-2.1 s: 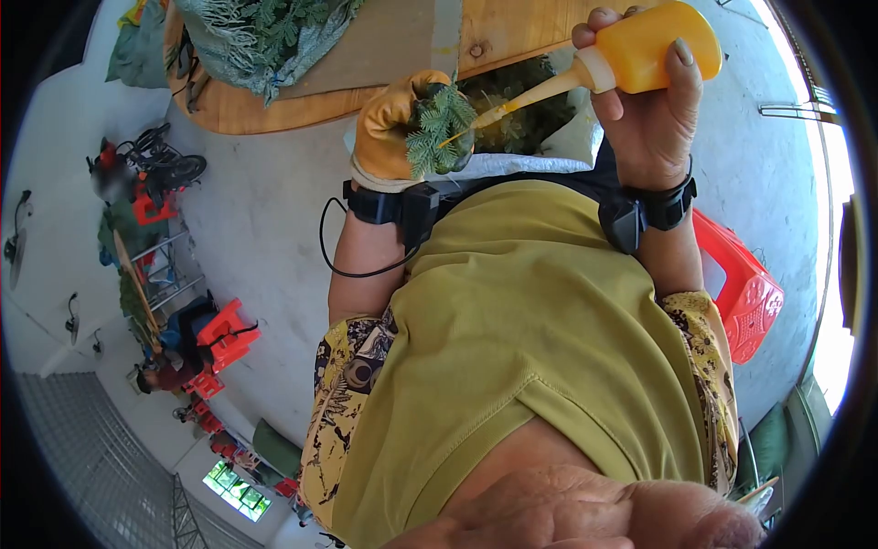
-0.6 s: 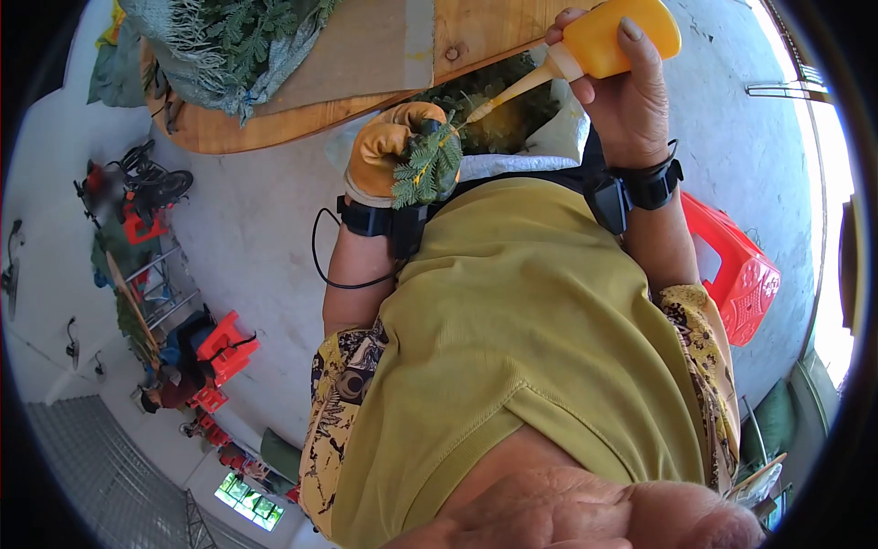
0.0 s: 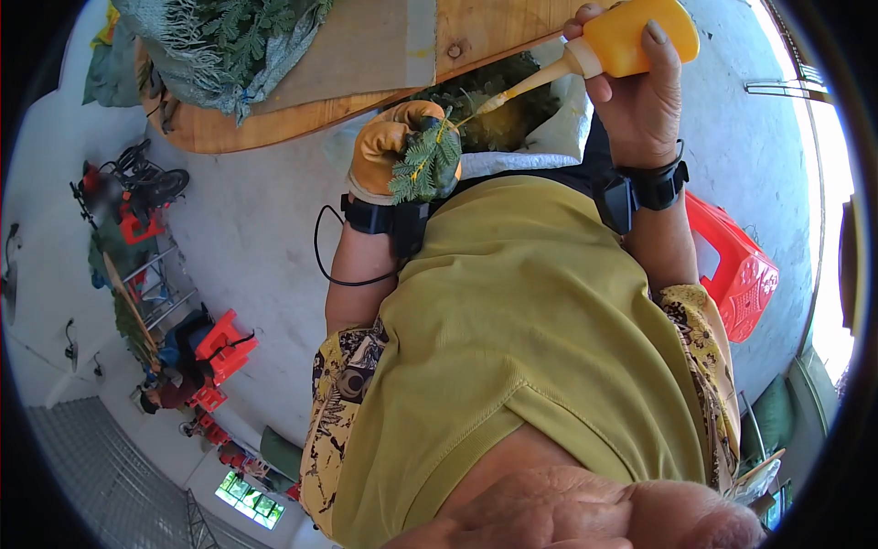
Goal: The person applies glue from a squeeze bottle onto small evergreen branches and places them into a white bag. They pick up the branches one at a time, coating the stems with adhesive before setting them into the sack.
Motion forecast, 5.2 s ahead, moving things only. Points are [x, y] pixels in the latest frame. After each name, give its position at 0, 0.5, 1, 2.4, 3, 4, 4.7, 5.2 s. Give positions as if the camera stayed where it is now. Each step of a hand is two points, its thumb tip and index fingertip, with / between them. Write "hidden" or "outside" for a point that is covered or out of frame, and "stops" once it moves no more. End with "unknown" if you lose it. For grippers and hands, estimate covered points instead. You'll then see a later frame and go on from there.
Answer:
yellow glue squeeze bottle: [631, 38] [605, 46] [645, 40] [677, 48] [651, 48] [636, 48] [635, 46] [654, 48]
small evergreen sprig: [427, 162] [429, 164] [449, 143] hidden hidden hidden hidden hidden
small evergreen sprig: hidden hidden hidden [391, 92] [451, 119] [448, 143] stops
left hand: [392, 133]/[431, 122] [394, 139]/[438, 120] [422, 133]/[438, 127] [347, 91]/[368, 74] [422, 112]/[434, 112] [423, 135]/[423, 136] [420, 128]/[425, 132] [414, 128]/[420, 130]
right hand: [655, 26]/[596, 9] [634, 28]/[576, 19] [663, 31]/[620, 12] [706, 43]/[660, 14] [682, 46]/[620, 15] [664, 37]/[600, 19] [657, 31]/[607, 18] [675, 36]/[625, 18]

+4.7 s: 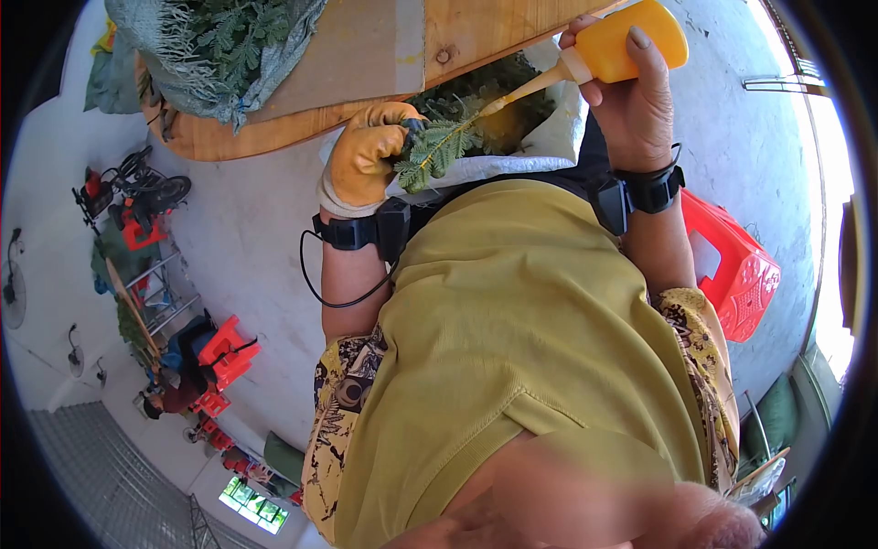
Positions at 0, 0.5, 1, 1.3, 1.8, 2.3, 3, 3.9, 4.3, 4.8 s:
yellow glue squeeze bottle: [623, 44] [644, 45] [627, 50] [631, 49] [648, 48] [656, 47] [657, 48] [676, 42] [660, 20] [647, 17]
small evergreen sprig: hidden hidden hidden hidden hidden hidden hidden [384, 34] [429, 58] [431, 62]
left hand: [413, 134]/[418, 137] [407, 133]/[413, 136] [413, 129]/[422, 132] [413, 133]/[419, 138] [369, 117]/[385, 123] outside unknown
right hand: [644, 28]/[594, 17] [664, 32]/[613, 17] [648, 36]/[591, 26] [650, 39]/[600, 28] [661, 37]/[625, 25] [669, 38]/[634, 26] [672, 38]/[628, 26] [698, 38]/[653, 9] [685, 11]/outside [671, 7]/outside

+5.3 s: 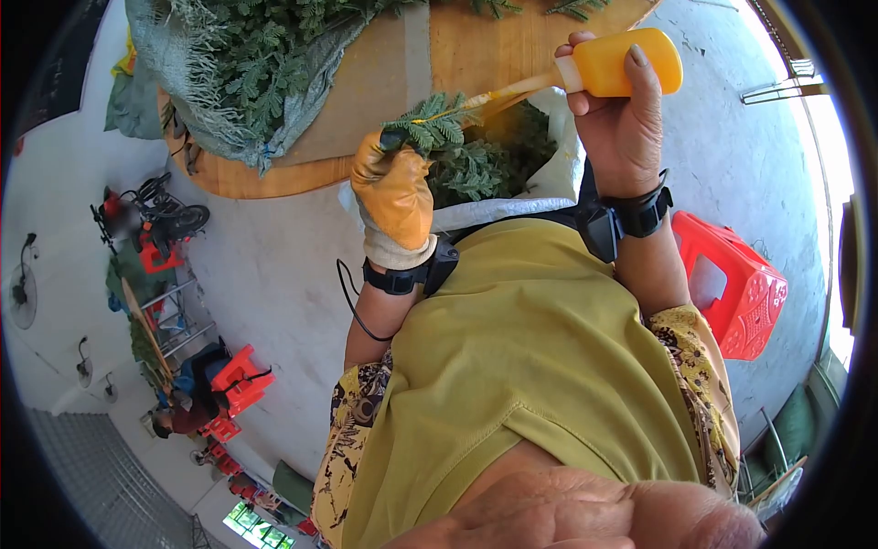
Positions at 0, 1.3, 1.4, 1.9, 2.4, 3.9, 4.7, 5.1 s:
yellow glue squeeze bottle: [620, 65] [628, 73] [629, 73] [629, 77] [637, 77] [644, 91] [681, 99] [689, 82]
small evergreen sprig: [431, 124] [429, 124] [428, 125] [426, 127] hidden [423, 144] hidden hidden
right hand: [637, 51]/[597, 32] [643, 61]/[609, 43] [641, 61]/[607, 43] [640, 64]/[608, 51] [656, 67]/[618, 49] [658, 81]/[625, 60] [697, 92]/[657, 72] [706, 72]/[661, 52]

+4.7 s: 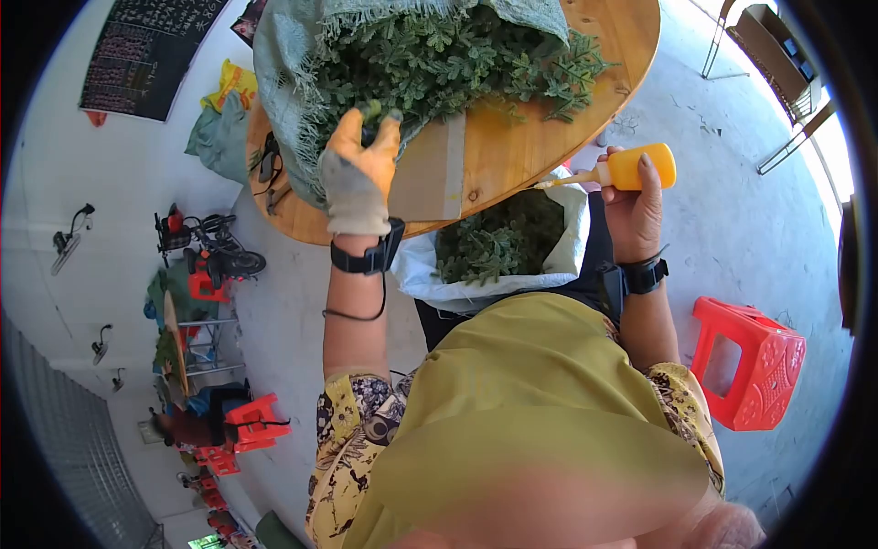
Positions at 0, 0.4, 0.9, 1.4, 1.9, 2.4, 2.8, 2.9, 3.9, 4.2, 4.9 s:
yellow glue squeeze bottle: [637, 167] [638, 151] [612, 142] [544, 147] [550, 151] [569, 150] [577, 150] [578, 149] [612, 148] [609, 149] [599, 150]
small evergreen sprig: hidden hidden [409, 175] [436, 229] [445, 229] [452, 227] [440, 221] [439, 221] hidden hidden hidden
left hand: [393, 122]/[377, 115] [399, 47]/[380, 55] [388, 171]/[397, 156] [420, 215]/[437, 209] [433, 220]/[453, 217] [430, 216]/[449, 213] [427, 217]/[434, 212] [427, 217]/[436, 213] [381, 61]/[382, 70] [368, 94]/[374, 97] [377, 158]/[379, 156]
right hand: [646, 157]/[618, 150] [647, 138]/[617, 134] [621, 131]/[596, 124] [555, 133]/[528, 129] [556, 139]/[537, 135] [575, 136]/[556, 133] [583, 139]/[564, 132] [584, 139]/[565, 132] [616, 137]/[598, 134] [612, 139]/[595, 136] [602, 138]/[587, 135]

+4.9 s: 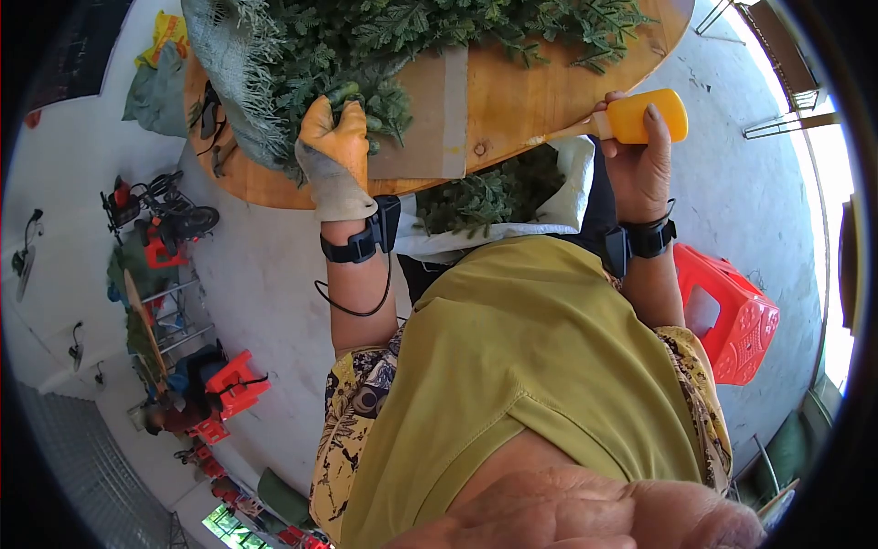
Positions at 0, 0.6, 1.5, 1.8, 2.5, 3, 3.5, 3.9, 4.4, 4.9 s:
yellow glue squeeze bottle: [642, 118] [640, 116] [642, 116] [647, 111] [585, 91] [584, 92] [583, 93] [597, 97] [620, 99] [629, 100]
slender evergreen sprig: hidden hidden [324, 80] [448, 136] [441, 139] [443, 144] [447, 143] [459, 140] [464, 137] [466, 136]
left hand: [354, 102]/[355, 99] [403, 123]/[377, 112] [287, 118]/[291, 108] [406, 146]/[413, 144] [408, 170]/[404, 150] [427, 161]/[427, 165] [433, 167]/[424, 176] stops
right hand: [651, 108]/[627, 96] [650, 105]/[623, 94] [652, 106]/[624, 95] [660, 102]/[631, 87] [598, 79]/[568, 69] unknown

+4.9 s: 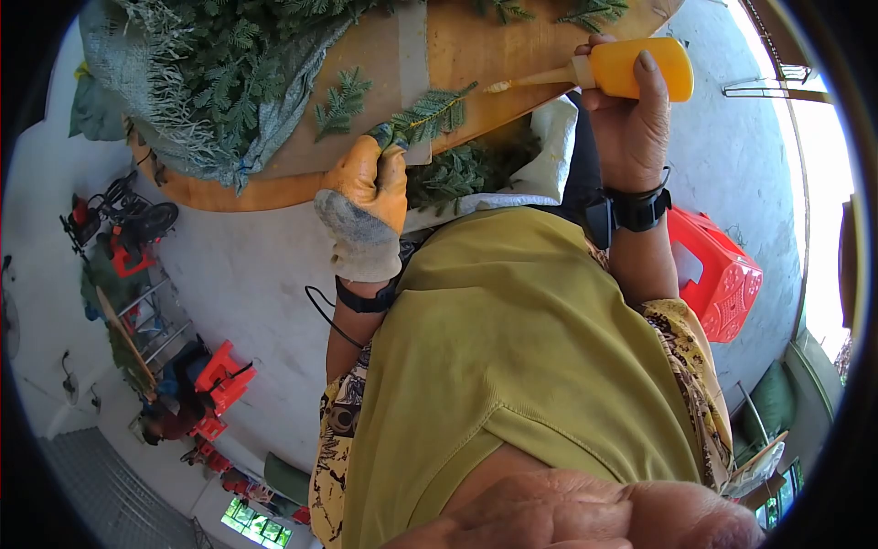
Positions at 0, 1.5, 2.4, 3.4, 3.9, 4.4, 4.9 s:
yellow glue squeeze bottle: [635, 70] [671, 102] [656, 99] [634, 86] [640, 85] [640, 86] [670, 91]
small evergreen sprig: [343, 103] [340, 106] [388, 147] [402, 155] [394, 156] [399, 163] [417, 116]
left hand: [396, 150]/[385, 160] [348, 123]/[316, 112] [375, 180]/[374, 151] [389, 173]/[400, 149] [383, 183]/[391, 163] [374, 176]/[384, 162] [370, 152]/[374, 130]
right hand: [645, 58]/[614, 39] [689, 94]/[653, 71] [688, 93]/[637, 56] [667, 77]/[607, 48] [671, 77]/[623, 51] [670, 77]/[622, 50] [693, 85]/[653, 55]

